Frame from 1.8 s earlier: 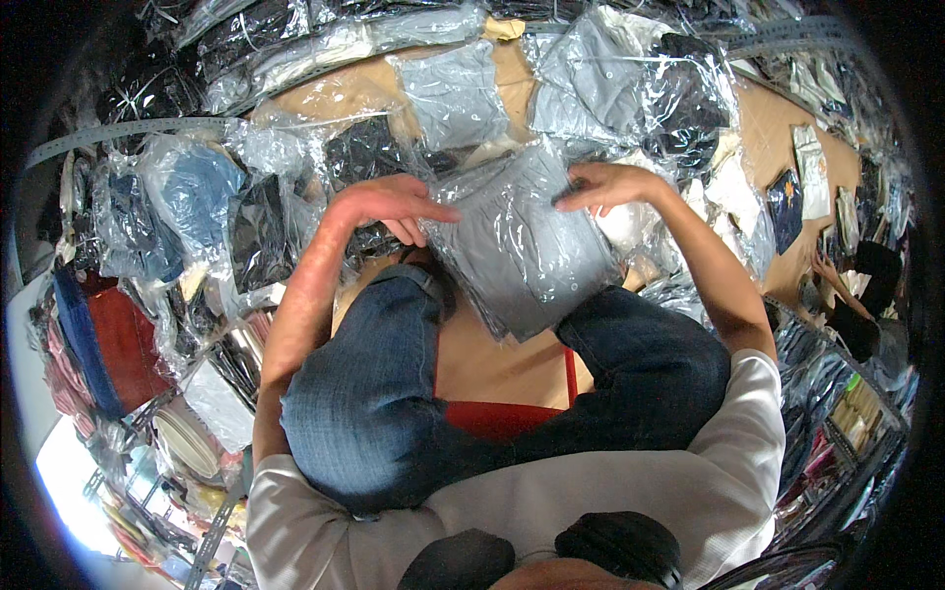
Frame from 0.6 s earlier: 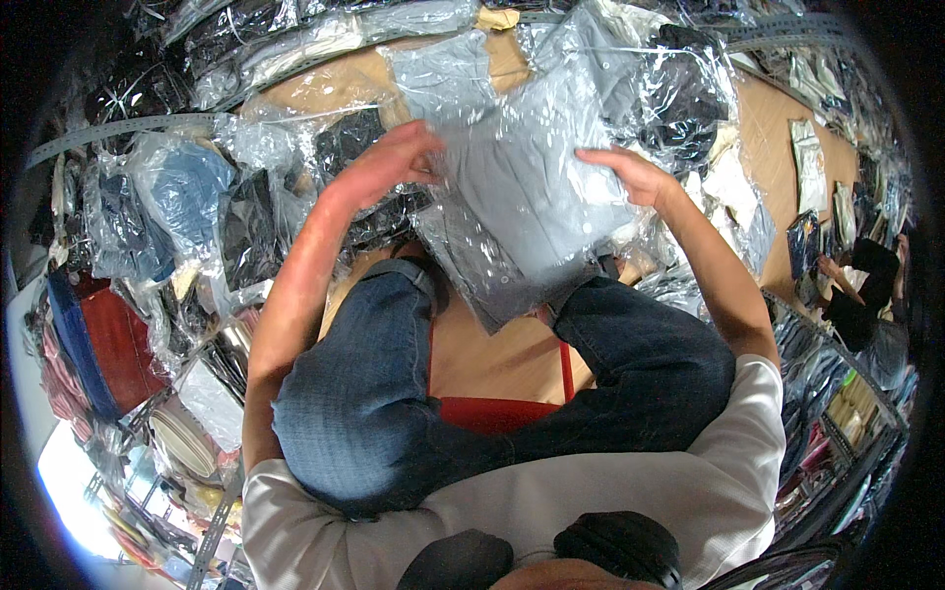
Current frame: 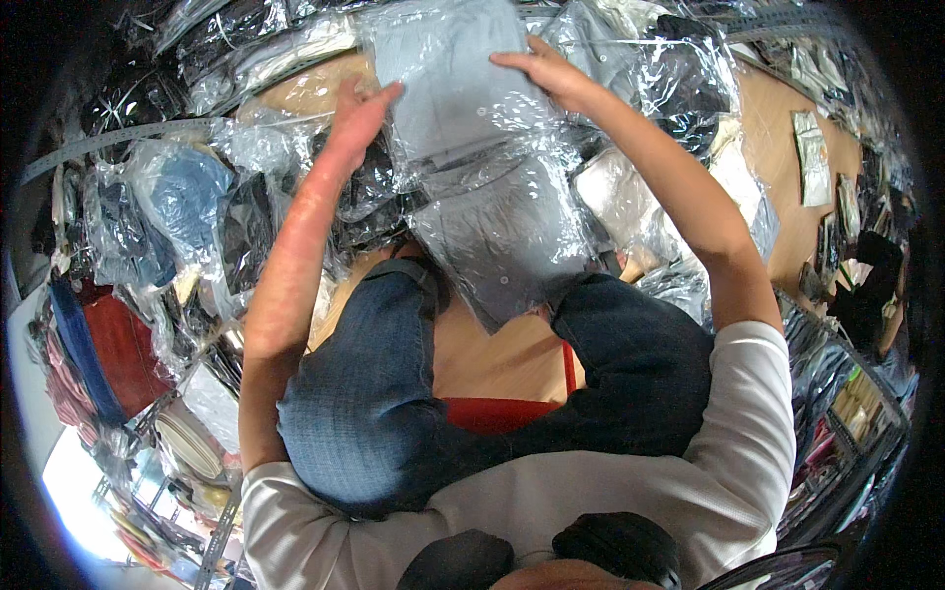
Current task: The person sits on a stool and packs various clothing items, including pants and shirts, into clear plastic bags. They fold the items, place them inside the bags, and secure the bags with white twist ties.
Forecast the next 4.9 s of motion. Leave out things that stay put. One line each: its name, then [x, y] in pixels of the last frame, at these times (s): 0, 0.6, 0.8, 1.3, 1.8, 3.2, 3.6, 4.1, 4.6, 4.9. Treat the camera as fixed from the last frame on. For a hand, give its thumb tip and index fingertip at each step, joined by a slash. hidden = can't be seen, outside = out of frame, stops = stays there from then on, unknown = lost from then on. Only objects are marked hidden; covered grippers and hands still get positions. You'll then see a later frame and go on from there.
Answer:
light gray garment in clear bag: [455, 77] [455, 96] stops
stack of bagged gray garments: [505, 243] [520, 238] [523, 223] [537, 209] [567, 198] [577, 177] [579, 177] [597, 189] [591, 190] [597, 185]
bagged black garment with white label: hidden hidden [450, 258] [450, 258] [450, 258] [489, 221] [502, 218] [541, 211] [553, 203] [553, 200]
left hand: [401, 87]/[364, 77] [462, 216]/[447, 240] [466, 171]/[442, 214] [481, 131]/[514, 206] [505, 141]/[519, 193] [456, 189]/[436, 211] [476, 181]/[471, 202] [543, 121]/[559, 162] [535, 182]/[533, 176] [468, 230]/[489, 197]
right hand: [499, 59]/[511, 52] [547, 220]/[554, 187] [550, 198]/[558, 183] [561, 173]/[554, 179] [559, 159]/[550, 163] [593, 175]/[620, 123] [597, 176]/[622, 125] [586, 168]/[619, 109] [572, 190]/[589, 111] [582, 180]/[597, 107]

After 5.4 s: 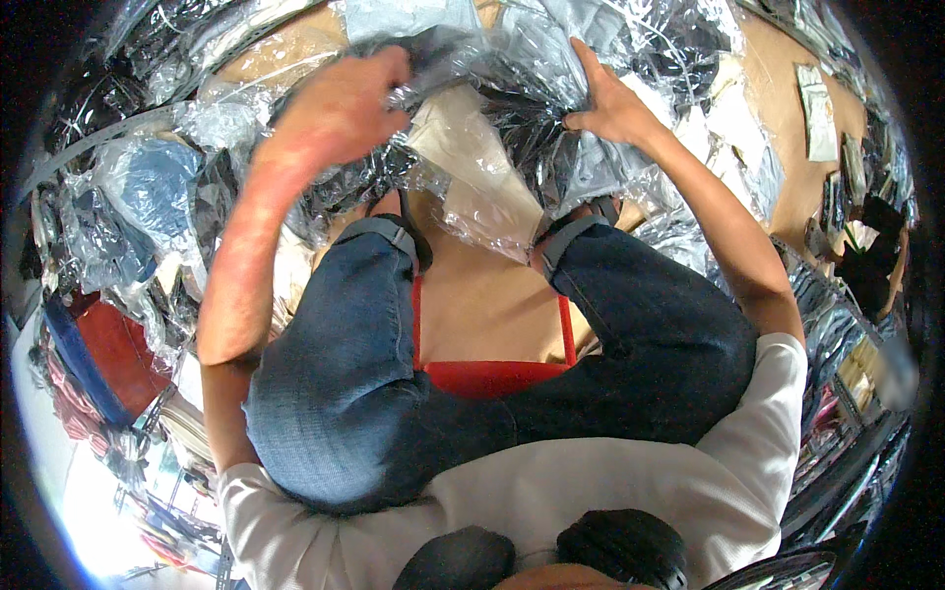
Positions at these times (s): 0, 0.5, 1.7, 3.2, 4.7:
stack of bagged gray garments: [588, 125] [579, 118] [577, 117] [511, 167] [461, 51]
black garment in clear bag: [421, 71] [405, 58] [428, 92] [440, 195] [440, 195]
left hand: [392, 117]/[400, 70] [348, 67]/[333, 58] [382, 86]/[366, 92] [481, 137]/[493, 125] [393, 3]/[415, 5]
right hand: [570, 118]/[576, 42] [570, 120]/[575, 41] [571, 121]/[577, 41] [511, 135]/[503, 98] outside/[482, 2]

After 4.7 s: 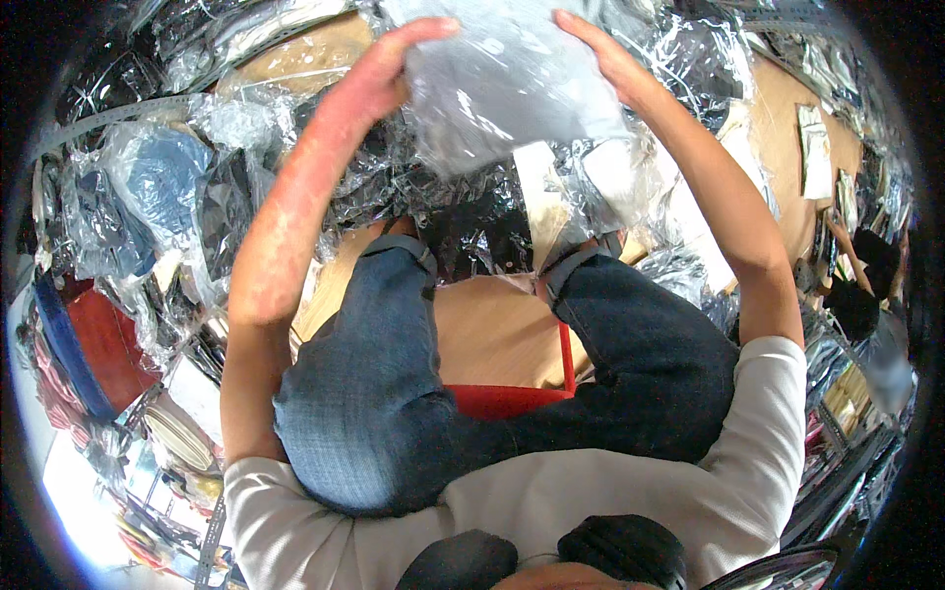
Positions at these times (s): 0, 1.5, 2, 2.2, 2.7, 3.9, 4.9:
stack of bagged gray garments: [502, 81] [453, 55] stops
white plastic tie string: hidden [565, 34] [558, 38] [572, 52] [551, 10] [512, 29] [469, 30]
left hand: [444, 23]/[462, 28] [348, 73]/[358, 85] [327, 50]/[345, 51] [270, 71]/[291, 70] outside/[462, 3] [454, 30]/[461, 28] [436, 12]/[449, 9]
right hand: [553, 16]/[522, 34] [593, 18]/[572, 22] [563, 24]/[544, 41] [566, 45]/[552, 64] outside/[531, 28] [577, 39]/[580, 32] [491, 36]/[485, 28]

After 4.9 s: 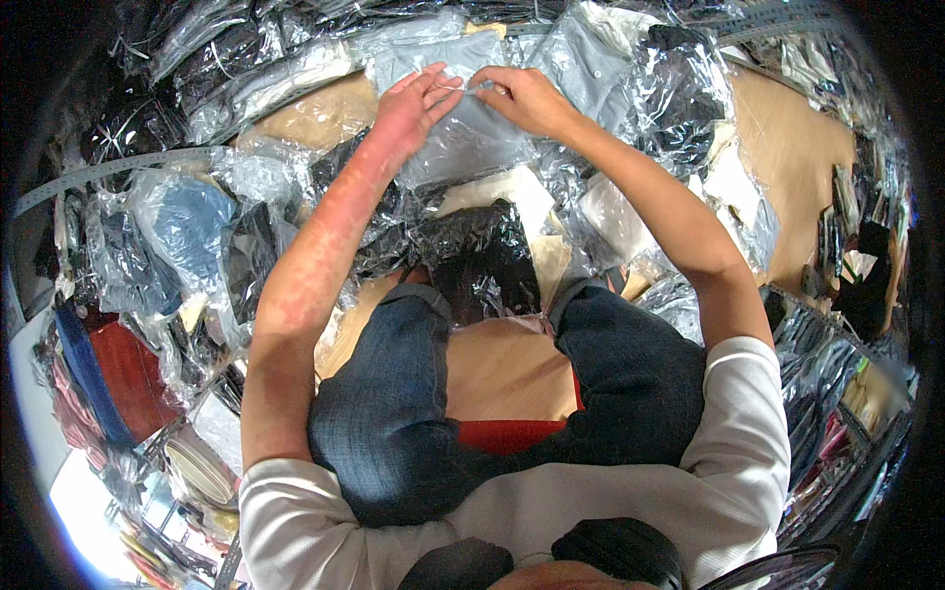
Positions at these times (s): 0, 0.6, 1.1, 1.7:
white plastic tie string: [464, 88] [458, 103] [448, 103] [450, 108]
left hand: [432, 74]/[444, 68] [412, 75]/[424, 80] [434, 44]/[430, 46] [440, 48]/[436, 49]
right hand: [483, 93]/[478, 86] [527, 108]/[516, 102] [504, 157]/[490, 158] [473, 182]/[477, 188]

